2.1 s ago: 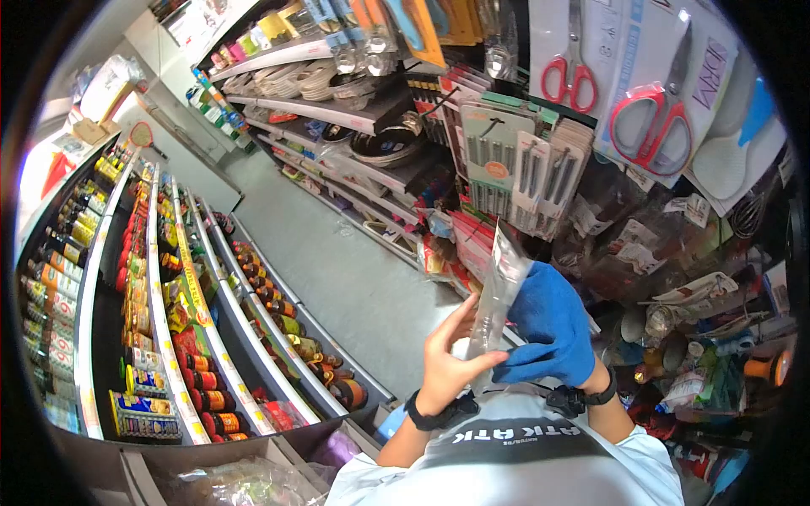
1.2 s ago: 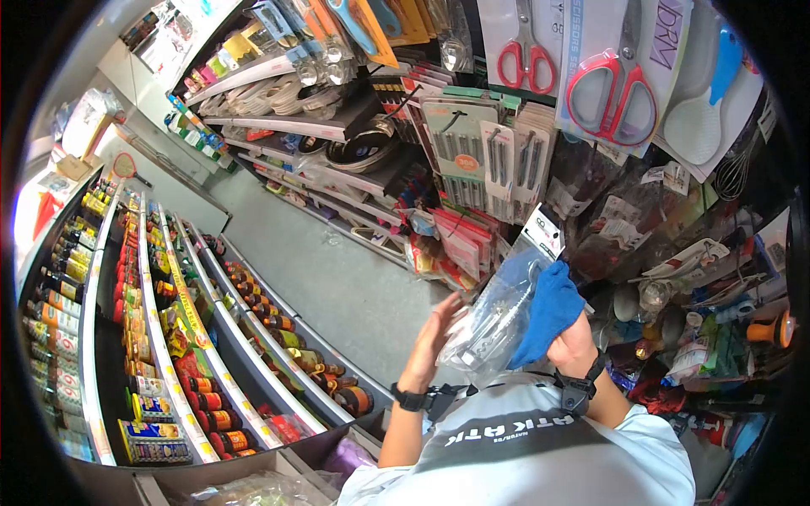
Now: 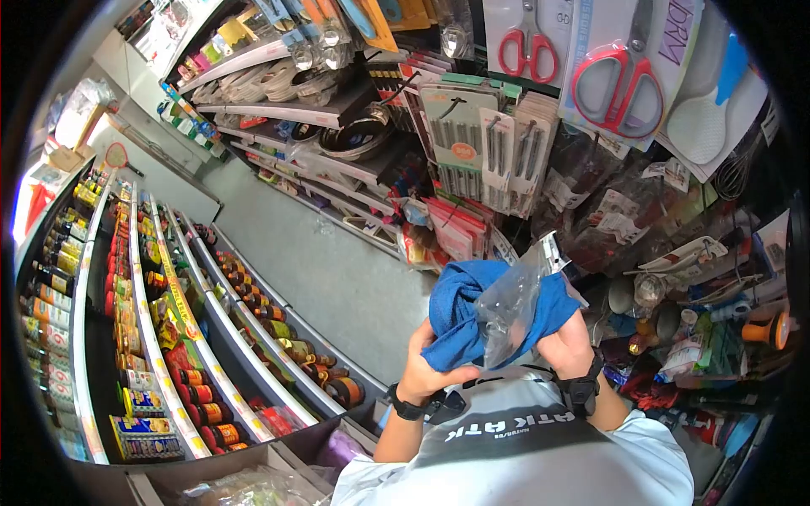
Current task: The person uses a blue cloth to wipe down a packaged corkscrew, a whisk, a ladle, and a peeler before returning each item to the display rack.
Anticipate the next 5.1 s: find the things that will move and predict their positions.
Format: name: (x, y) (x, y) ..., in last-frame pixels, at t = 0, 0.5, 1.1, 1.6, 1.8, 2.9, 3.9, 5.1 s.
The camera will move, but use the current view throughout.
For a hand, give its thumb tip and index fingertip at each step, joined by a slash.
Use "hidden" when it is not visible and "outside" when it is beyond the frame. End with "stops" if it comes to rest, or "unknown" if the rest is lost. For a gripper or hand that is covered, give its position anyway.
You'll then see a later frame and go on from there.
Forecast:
corkscrew in clear plastic package: (516, 301) (498, 318) (466, 319) (463, 322) (471, 319) (459, 323) (475, 327) (479, 322)
blue cloth: (487, 314) (482, 318) (472, 325) (485, 319) (489, 321) (496, 308) (483, 305) (487, 303)
left hand: (475, 377)/(454, 301) (508, 389)/(465, 301) (413, 374)/(388, 311) (413, 367)/(397, 299) (411, 365)/(400, 307) (423, 347)/(419, 304) (459, 367)/(433, 306) (463, 351)/(436, 297)
right hand: (554, 281)/(537, 275) (533, 293)/(518, 287) (562, 313)/(541, 308) (516, 340)/(529, 282) (518, 334)/(527, 295) (505, 348)/(511, 304) (514, 344)/(524, 296) (520, 341)/(526, 296)

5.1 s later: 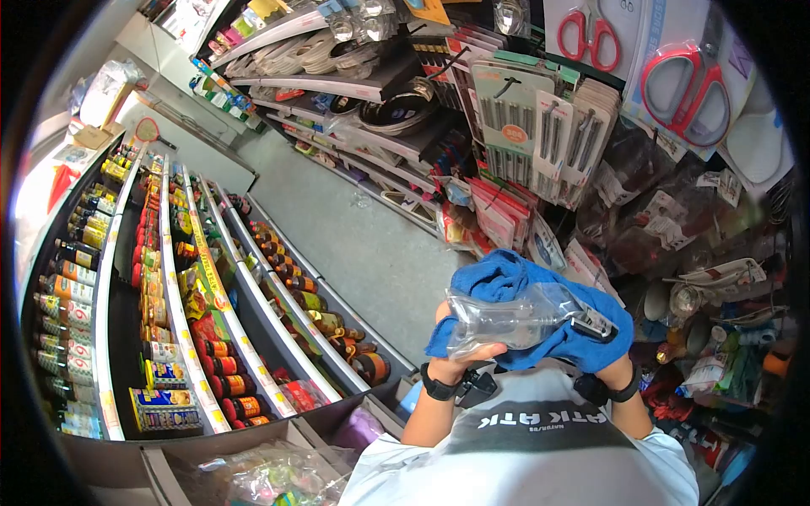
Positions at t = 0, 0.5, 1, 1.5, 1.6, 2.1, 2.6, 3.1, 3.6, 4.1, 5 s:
corkscrew in clear plastic package: (521, 320) (528, 312) (541, 303) (543, 300) (543, 302) (562, 283) (549, 301) (542, 300) (546, 304) (546, 297) (540, 304)
blue cloth: (532, 301) (533, 315) (522, 313) (511, 304) (518, 304) (567, 294) (569, 312) (572, 316) stops
left hand: (502, 350)/(479, 288) (489, 369)/(469, 280) (393, 310)/(433, 283) (407, 317)/(411, 285) (416, 323)/(434, 289) (489, 328)/(478, 281) (492, 336)/(477, 277) (475, 318)/(463, 270) (486, 308)/(478, 271) (479, 311)/(469, 271) (492, 328)/(472, 277)
right hand: (560, 343)/(572, 297) (568, 316)/(580, 282) (597, 305)/(601, 284) (602, 297)/(600, 277) (604, 297)/(602, 274) (612, 294)/(616, 273) (602, 305)/(604, 293) (578, 329)/(600, 296) (585, 335)/(586, 295) (616, 309)/(610, 295) (588, 319)/(601, 295)

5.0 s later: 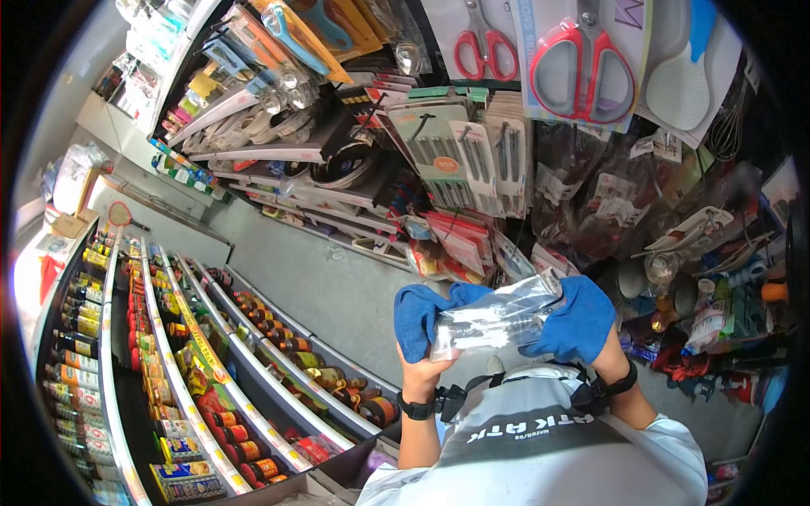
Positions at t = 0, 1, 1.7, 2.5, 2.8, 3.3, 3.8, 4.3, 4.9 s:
corkscrew in clear plastic package: (499, 319) (506, 324) (525, 324) (525, 323) (510, 318) (493, 322) (509, 299) (537, 304) (556, 308)
blue cloth: (538, 323) (535, 329) (552, 343) (555, 336) (549, 333) (534, 330) (551, 325) (573, 318) (611, 327)
left hand: (459, 352)/(431, 309) (459, 360)/(424, 307) (462, 352)/(431, 300) (474, 358)/(442, 302) (456, 345)/(438, 303) (453, 325)/(453, 276) (454, 308)/(441, 284) (473, 328)/(454, 292) (523, 289)/(527, 269)
right hand: (549, 321)/(557, 295) (544, 334)/(556, 299) (566, 363)/(564, 311) (571, 336)/(569, 305) (550, 334)/(547, 314) (537, 335)/(536, 326) (552, 317)/(552, 314) (586, 305)/(583, 291) (581, 330)/(585, 305)

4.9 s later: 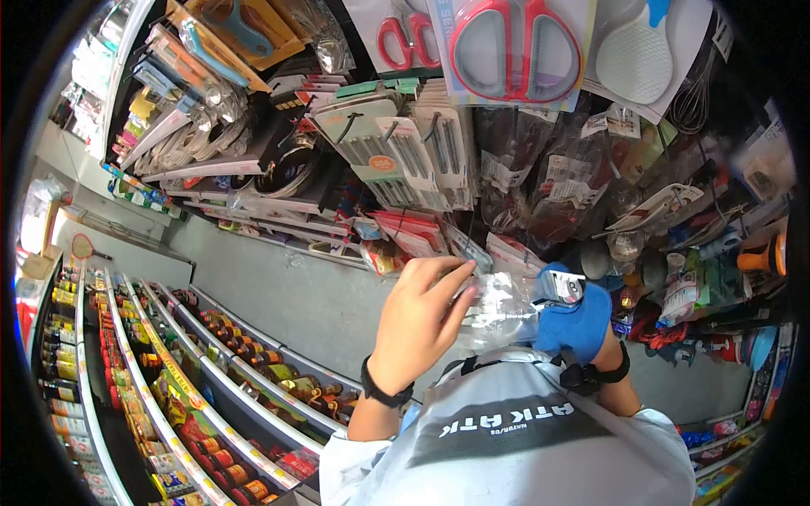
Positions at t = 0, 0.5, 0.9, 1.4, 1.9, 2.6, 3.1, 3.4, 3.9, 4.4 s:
corkscrew in clear plastic package: (509, 307) (515, 317) (510, 320) (509, 321) (515, 326) (490, 370) (555, 381) (571, 379) (577, 356) (584, 361)
blue cloth: (573, 319) (573, 333) (570, 336) (567, 339) (577, 359) (546, 387) (560, 366) (589, 369) (614, 374) (638, 387)
left hand: (469, 292)/(470, 271) (480, 302)/(478, 296) (476, 312)/(474, 306) (475, 314)/(475, 302) (425, 336)/(424, 308) (428, 386)/(417, 343) (551, 409)/(529, 370) (588, 403)/(568, 370) (567, 384)/(537, 360) (550, 371)/(533, 341)
right hand: (541, 325)/(543, 299) (540, 335)/(546, 315) (547, 340)/(547, 322) (547, 341)/(547, 328) (536, 359)/(561, 347) (536, 380)/(545, 361) (547, 366)/(536, 340) (567, 367)/(563, 344) (596, 368)/(596, 359) (614, 379)/(620, 370)

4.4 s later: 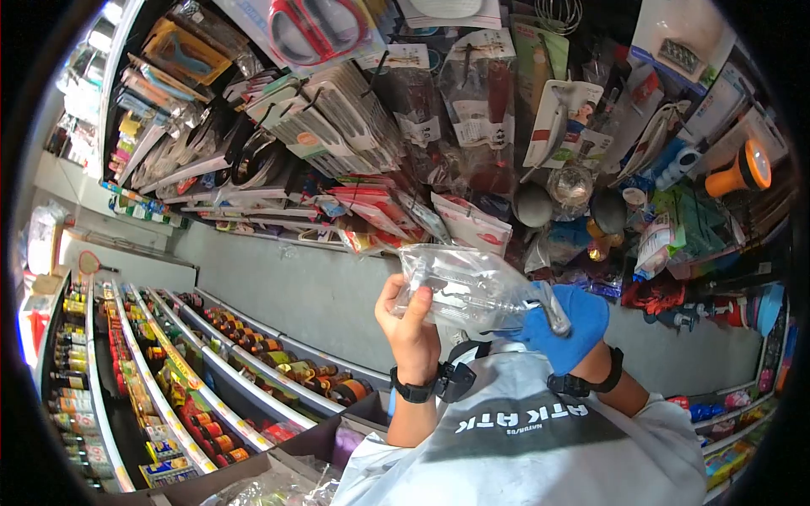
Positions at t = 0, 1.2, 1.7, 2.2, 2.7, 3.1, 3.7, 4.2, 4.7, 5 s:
corkscrew in clear plastic package: (478, 290) (476, 298) (503, 298) (516, 298) (510, 318) (502, 324) (500, 322) (507, 303) (513, 288) (512, 290)
blue cloth: (566, 326) (570, 323) (576, 336) (588, 332) (581, 337) (577, 342) (574, 343) (570, 339) (572, 331) (570, 326)
left hand: (425, 294)/(417, 269) (435, 284)/(437, 279) (441, 293)/(452, 279) (454, 319)/(440, 287) (473, 375)/(457, 291) (470, 377)/(447, 306) (466, 371)/(445, 298) (460, 357)/(433, 268) (426, 311)/(423, 302) (429, 309)/(425, 304)
right hand: (532, 316)/(536, 304) (534, 338)/(534, 320) (536, 332)/(555, 315) (570, 308)/(576, 293) (557, 330)/(562, 326) (549, 329)/(545, 321) (545, 336)/(548, 322) (546, 327)/(547, 315) (554, 317)/(559, 316) (551, 314)/(559, 318)

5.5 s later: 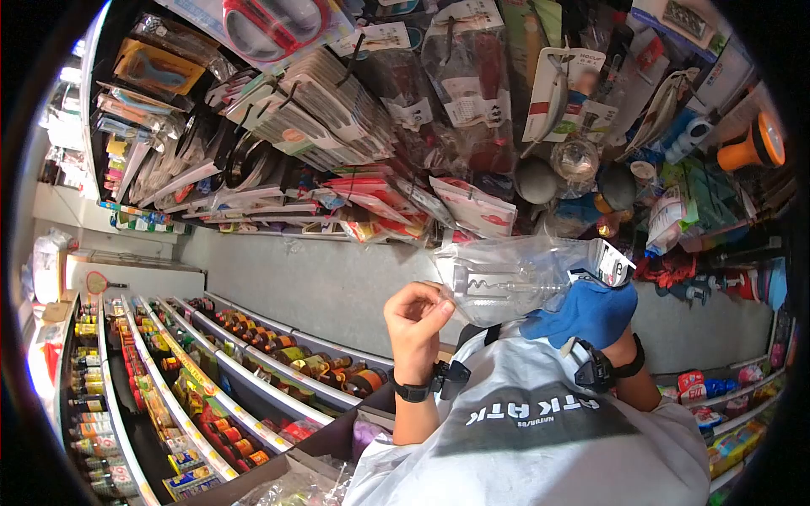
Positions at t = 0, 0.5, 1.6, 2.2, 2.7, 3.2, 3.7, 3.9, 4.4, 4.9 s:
corkscrew in clear plastic package: (526, 278) (516, 275) (521, 261) (521, 273) (523, 291) (514, 306) (501, 319) (499, 319) (500, 309) (497, 304)
left hand: (447, 305)/(438, 302) (438, 289)/(433, 293) (426, 278)/(429, 267) (420, 290)/(434, 283) (435, 310)/(438, 278) (441, 348)/(451, 320) (451, 367)/(458, 357) (446, 370)/(453, 358) (440, 372)/(444, 337) (434, 348)/(430, 335)
right hand: (572, 301)/(574, 308) (566, 290)/(567, 270) (559, 291)/(564, 274) (567, 286)/(574, 277) (549, 325)/(570, 310) (561, 298)/(561, 285) (553, 301)/(549, 291) (548, 302)/(545, 292) (547, 299)/(552, 282) (542, 305)/(544, 297)

